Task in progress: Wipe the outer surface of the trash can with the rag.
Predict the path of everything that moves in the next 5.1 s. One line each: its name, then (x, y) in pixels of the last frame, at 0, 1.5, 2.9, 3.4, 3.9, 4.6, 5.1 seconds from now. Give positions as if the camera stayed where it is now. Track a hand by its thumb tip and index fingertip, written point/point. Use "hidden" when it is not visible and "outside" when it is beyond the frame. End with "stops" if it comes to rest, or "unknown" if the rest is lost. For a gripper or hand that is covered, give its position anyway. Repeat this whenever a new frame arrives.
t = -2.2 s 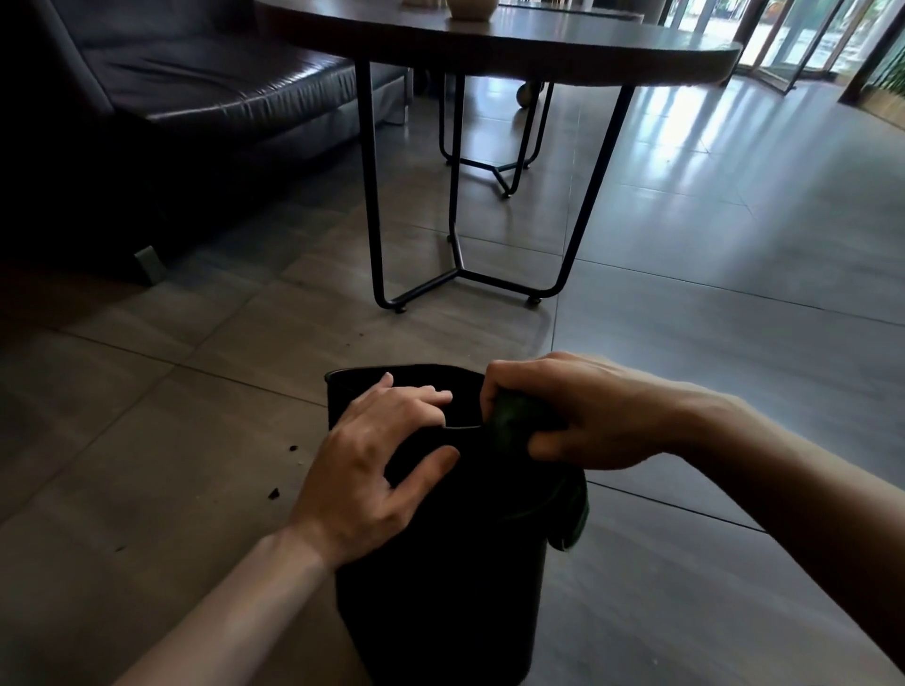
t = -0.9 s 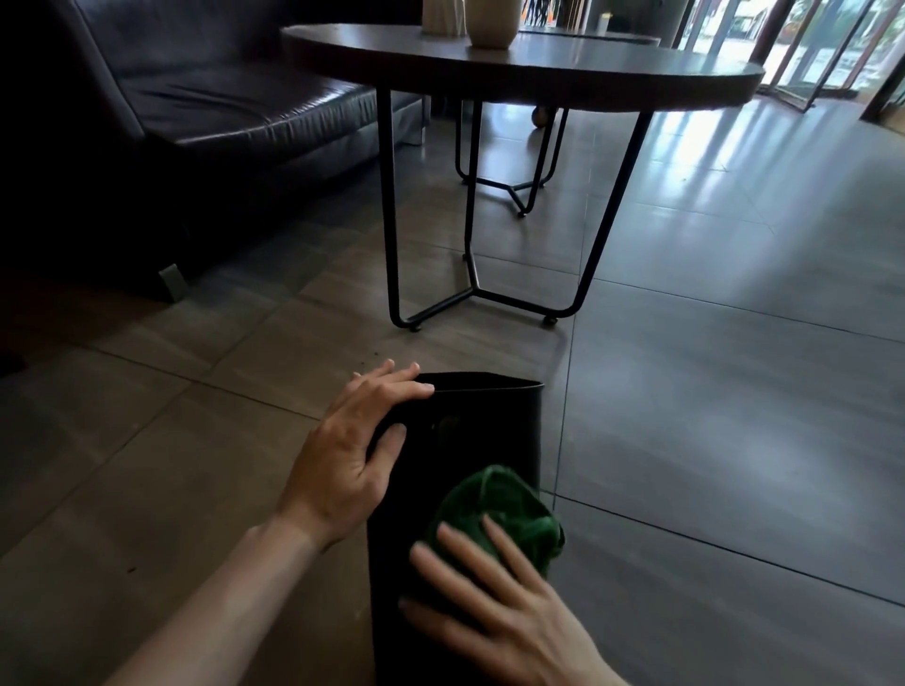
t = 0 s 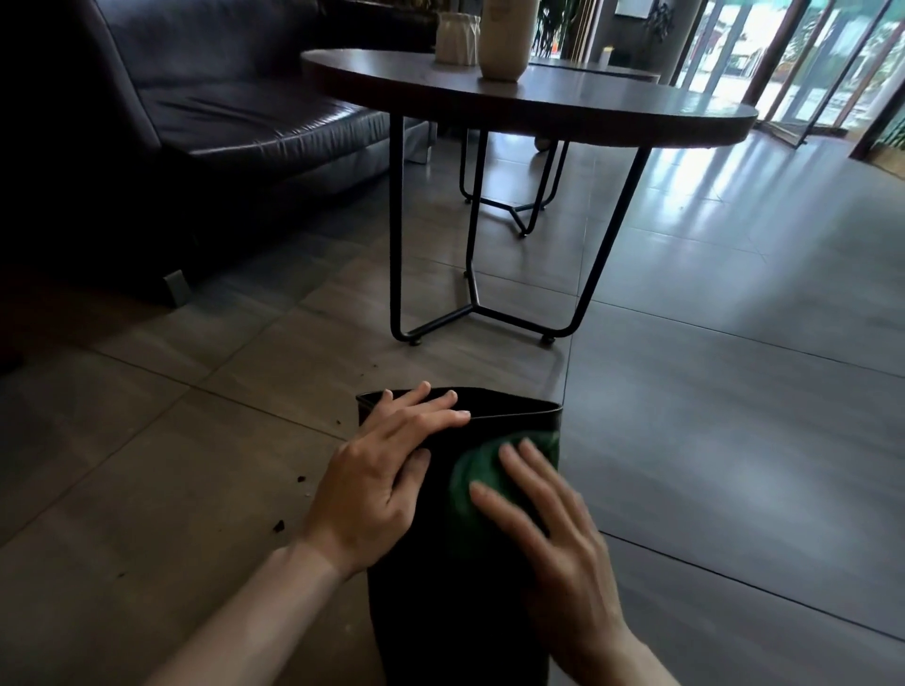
black trash can: (455, 552) (453, 558) (457, 544) (444, 537) (419, 525) (437, 495) (470, 424)
green rag: (495, 488) (513, 465) (664, 435) (595, 438) (532, 435) (550, 438) (569, 388)
left hand: (422, 444)/(465, 411) (420, 443)/(458, 409) (419, 473)/(442, 454) (375, 478)/(405, 407) (323, 436)/(335, 384) (365, 414)/(352, 388) (402, 351)/(381, 336)
right hand: (486, 530)/(478, 480) (470, 518)/(472, 450) (661, 420)/(678, 389) (598, 423)/(589, 394) (534, 458)/(529, 414) (552, 458)/(543, 408) (571, 391)/(569, 358)

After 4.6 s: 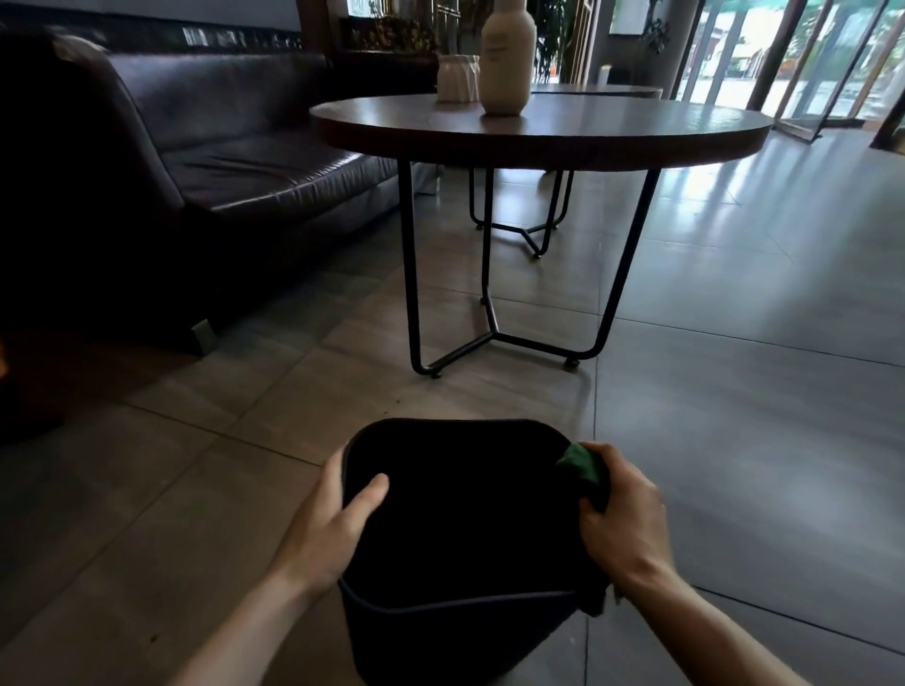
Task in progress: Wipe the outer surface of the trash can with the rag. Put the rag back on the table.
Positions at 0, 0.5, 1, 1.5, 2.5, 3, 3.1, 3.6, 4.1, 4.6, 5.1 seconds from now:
black trash can: (470, 549) (500, 467) (502, 446) stops
green rag: (585, 481) (601, 423) (623, 418) (583, 469) (542, 486) (562, 399) (662, 250) hidden outside outside (640, 2)
left hand: (389, 470)/(374, 440) (423, 394)/(401, 378) (453, 402)/(420, 359) (658, 505)/(592, 398) (485, 539)/(533, 439) (496, 497)/(564, 360) (579, 432)/(658, 238) unknown
right hand: (590, 503)/(575, 448) (603, 426)/(598, 390) (634, 421)/(621, 374) (589, 491)/(590, 425) (560, 513)/(538, 455) (649, 489)/(574, 375) (850, 356)/(687, 203) unknown

